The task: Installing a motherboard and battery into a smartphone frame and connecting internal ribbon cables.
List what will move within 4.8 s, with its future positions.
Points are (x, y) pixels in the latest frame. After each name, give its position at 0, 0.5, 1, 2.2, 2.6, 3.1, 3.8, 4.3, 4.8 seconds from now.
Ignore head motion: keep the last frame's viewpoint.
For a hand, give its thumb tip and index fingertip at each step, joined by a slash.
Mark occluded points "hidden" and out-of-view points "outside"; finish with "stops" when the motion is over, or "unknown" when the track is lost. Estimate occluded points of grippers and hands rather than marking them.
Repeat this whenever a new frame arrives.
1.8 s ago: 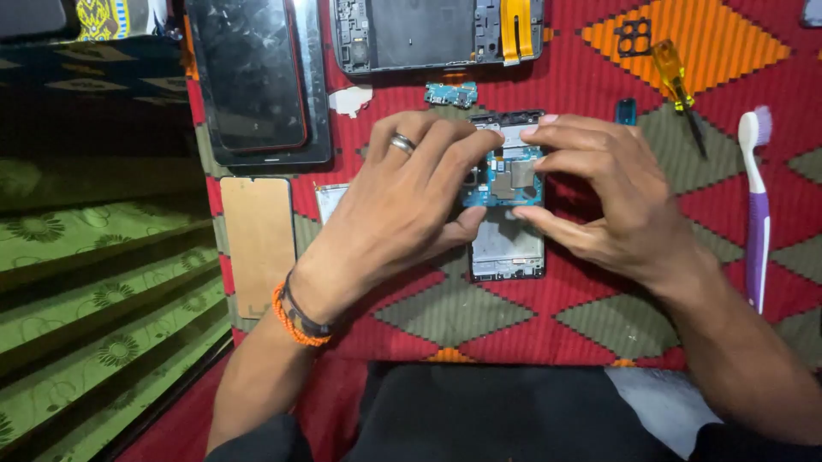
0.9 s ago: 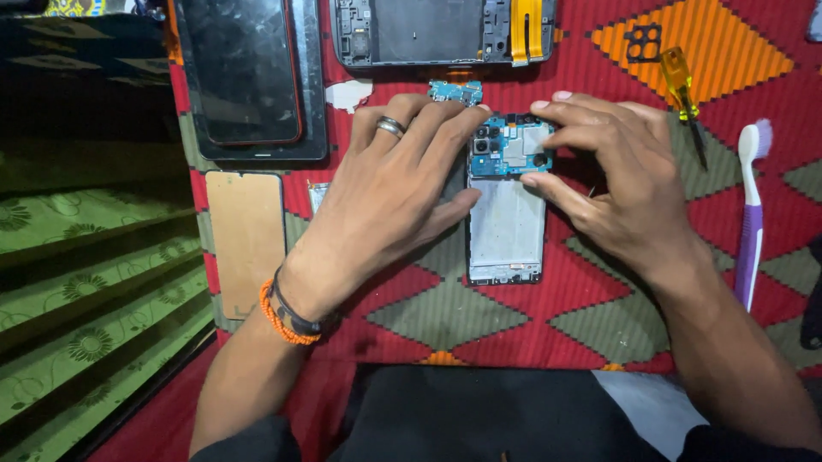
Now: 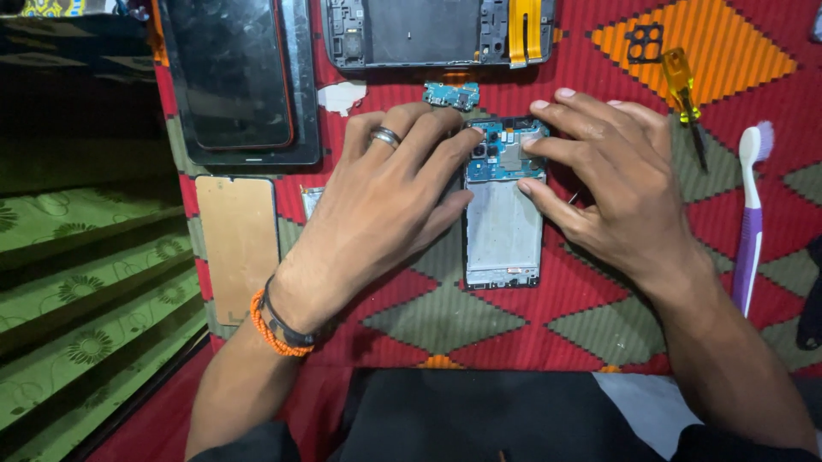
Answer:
blue motherboard: (506, 153) (507, 153) (508, 152) (511, 174) stops
smartphone frame: (503, 204) (503, 204) (505, 204) (500, 224) stops
left hand: (468, 187)/(472, 131) (478, 193)/(486, 148) (479, 196)/(491, 162) (473, 189)/(494, 149) (479, 197)/(496, 150) (418, 152)/(445, 128) (353, 128)/(418, 91) (326, 107)/(358, 83) (396, 207)/(394, 206)
right hand: (517, 181)/(531, 143) (522, 171)/(533, 154) (534, 164)/(540, 159) (571, 156)/(580, 131) (676, 94)/(702, 66) (687, 98)/(704, 66) (700, 102)/(699, 83) (685, 117)/(686, 103) (680, 133)/(667, 126)

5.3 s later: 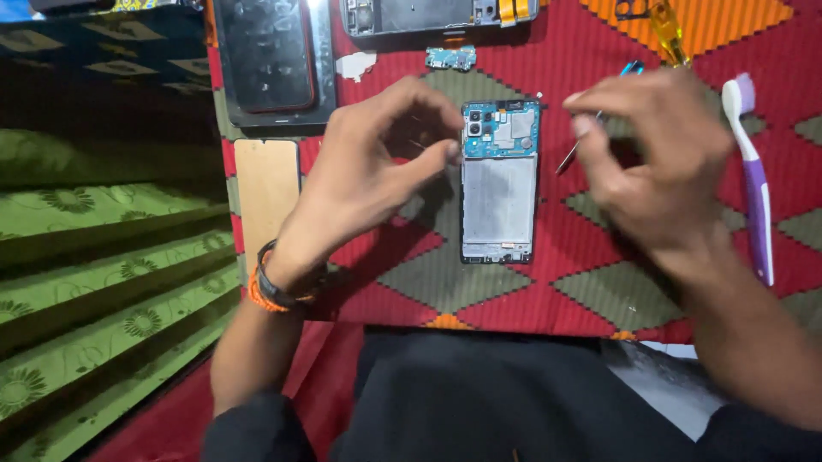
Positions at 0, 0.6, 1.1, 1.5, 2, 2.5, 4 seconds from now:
small black phone module: hidden (493, 140) (496, 135) (510, 100) (498, 103) (501, 103) (508, 107)
left hand: (469, 150)/(464, 132) (489, 141)/(488, 121) (492, 146)/(492, 118) (466, 142)/(473, 94) (465, 162)/(476, 105) stops
right hand: (567, 121)/(567, 118) (503, 162)/(517, 141) (508, 156)/(522, 136) (521, 106)/(533, 94) (508, 107)/(520, 93) (516, 103)/(520, 96) (634, 43)/(660, 11)

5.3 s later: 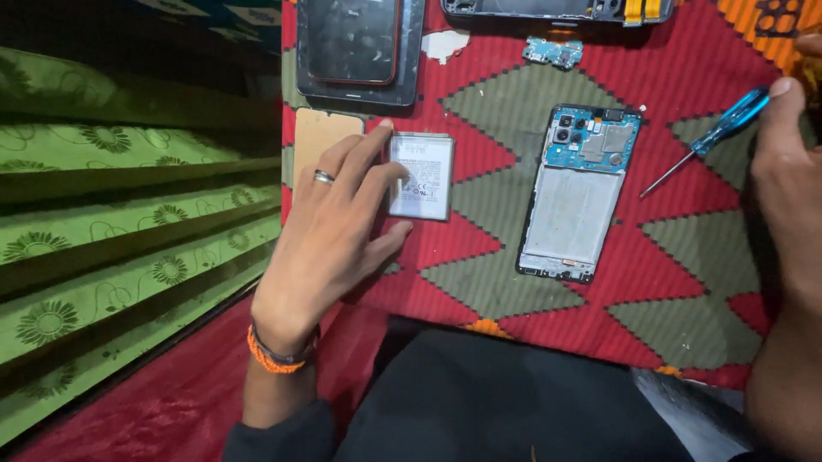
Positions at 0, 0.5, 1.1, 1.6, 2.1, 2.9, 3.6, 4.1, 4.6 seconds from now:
silver phone battery: (419, 177) (432, 188) (631, 198) (623, 205) (622, 216) (624, 221) (633, 232) (631, 231) (628, 226)
left hand: (408, 223)/(395, 180) (432, 227)/(407, 178) (591, 222)/(619, 140) (592, 225)/(597, 200) (601, 231)/(589, 213) (607, 224)/(613, 204) (600, 224)/(622, 204) (594, 229)/(614, 208) (599, 221)/(615, 193)
right hand: (765, 105)/(786, 73) (727, 133)/(715, 124) (640, 209)/(660, 181) (637, 211)/(645, 205) (631, 219)/(640, 210) (622, 225)/(635, 211) (608, 235)/(631, 219) stops

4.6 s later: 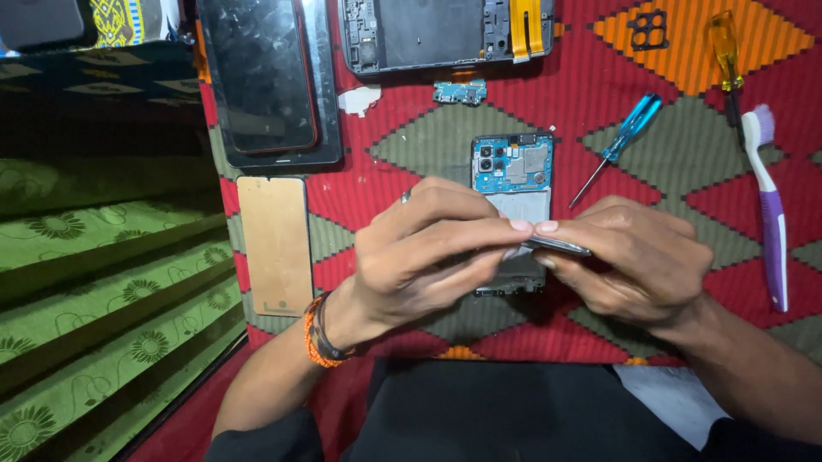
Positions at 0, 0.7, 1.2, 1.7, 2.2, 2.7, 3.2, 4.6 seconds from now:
silver phone battery: (542, 241) (533, 241) (524, 220) (517, 233) (507, 243) (505, 241) (504, 243) (501, 234)
left hand: (511, 244)/(515, 220) (516, 242)/(514, 209) (491, 215)/(488, 155) (476, 270)/(484, 172) (468, 265)/(477, 170) (467, 262)/(476, 169) (481, 282)/(479, 168) (486, 270)/(483, 167)
right hand: (538, 248)/(548, 229) (533, 250)/(546, 231) (542, 222)/(553, 185) (531, 232)/(543, 193) (520, 245)/(530, 204) (534, 268)/(514, 197) (522, 253)/(521, 203) (525, 224)/(526, 196)

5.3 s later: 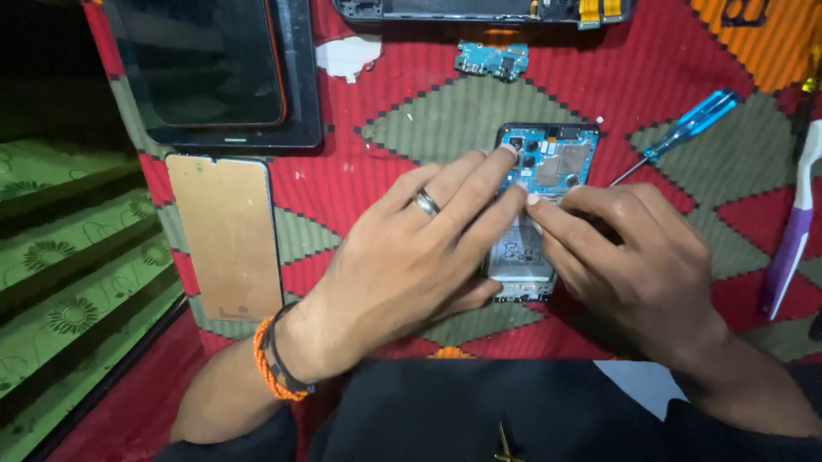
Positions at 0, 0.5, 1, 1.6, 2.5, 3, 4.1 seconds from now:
left hand: (498, 277)/(515, 192) (500, 225)/(512, 205) (492, 230)/(508, 199) (485, 231)/(503, 186) (483, 232)/(503, 195) (482, 232)/(502, 199) (484, 234)/(497, 208)
right hand: (547, 221)/(537, 208) (542, 224)/(532, 203) (548, 211)/(532, 202) (551, 212)/(536, 200) (553, 213)/(542, 202) (558, 207)/(538, 201) (551, 202)/(530, 201)

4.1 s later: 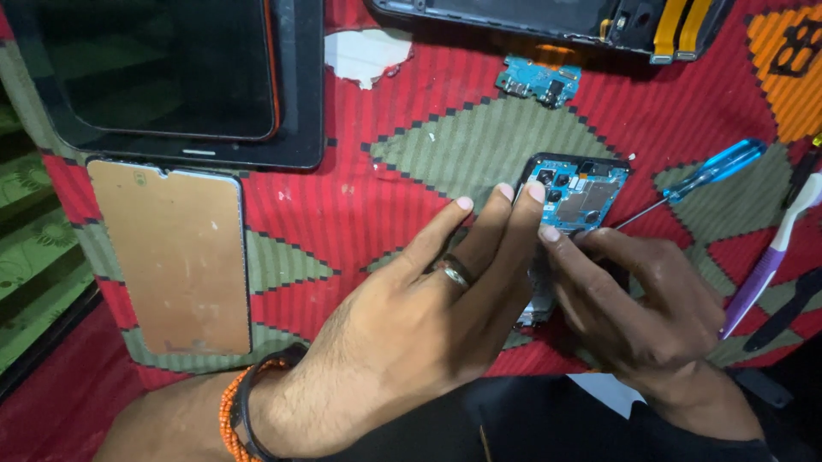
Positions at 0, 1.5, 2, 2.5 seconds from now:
left hand: (514, 287)/(522, 250) (505, 278)/(521, 247) (556, 286)/(548, 255) (514, 222)/(518, 228)
right hand: (570, 238)/(548, 236) (605, 220)/(595, 207) (671, 211)/(664, 199) (744, 181)/(727, 155)

